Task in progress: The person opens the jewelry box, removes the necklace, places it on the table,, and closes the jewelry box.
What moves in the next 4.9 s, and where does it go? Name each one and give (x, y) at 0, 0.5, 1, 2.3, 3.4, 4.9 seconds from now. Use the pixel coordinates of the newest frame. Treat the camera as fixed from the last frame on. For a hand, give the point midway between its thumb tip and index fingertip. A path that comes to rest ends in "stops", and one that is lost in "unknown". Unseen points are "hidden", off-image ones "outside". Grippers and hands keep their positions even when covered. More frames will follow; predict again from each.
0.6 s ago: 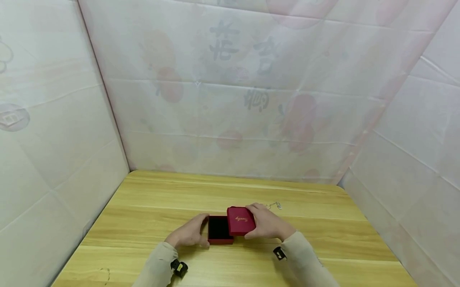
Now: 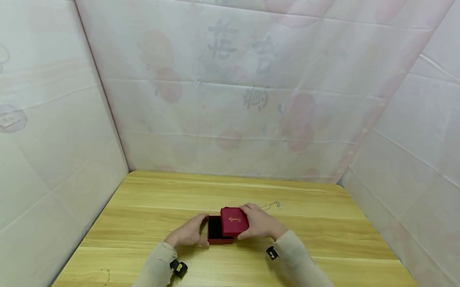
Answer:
red jewelry box lid with gold lettering: (234, 221) (229, 224) (224, 225) (221, 225) stops
right hand: (244, 223) (238, 226) (234, 227) (230, 227) stops

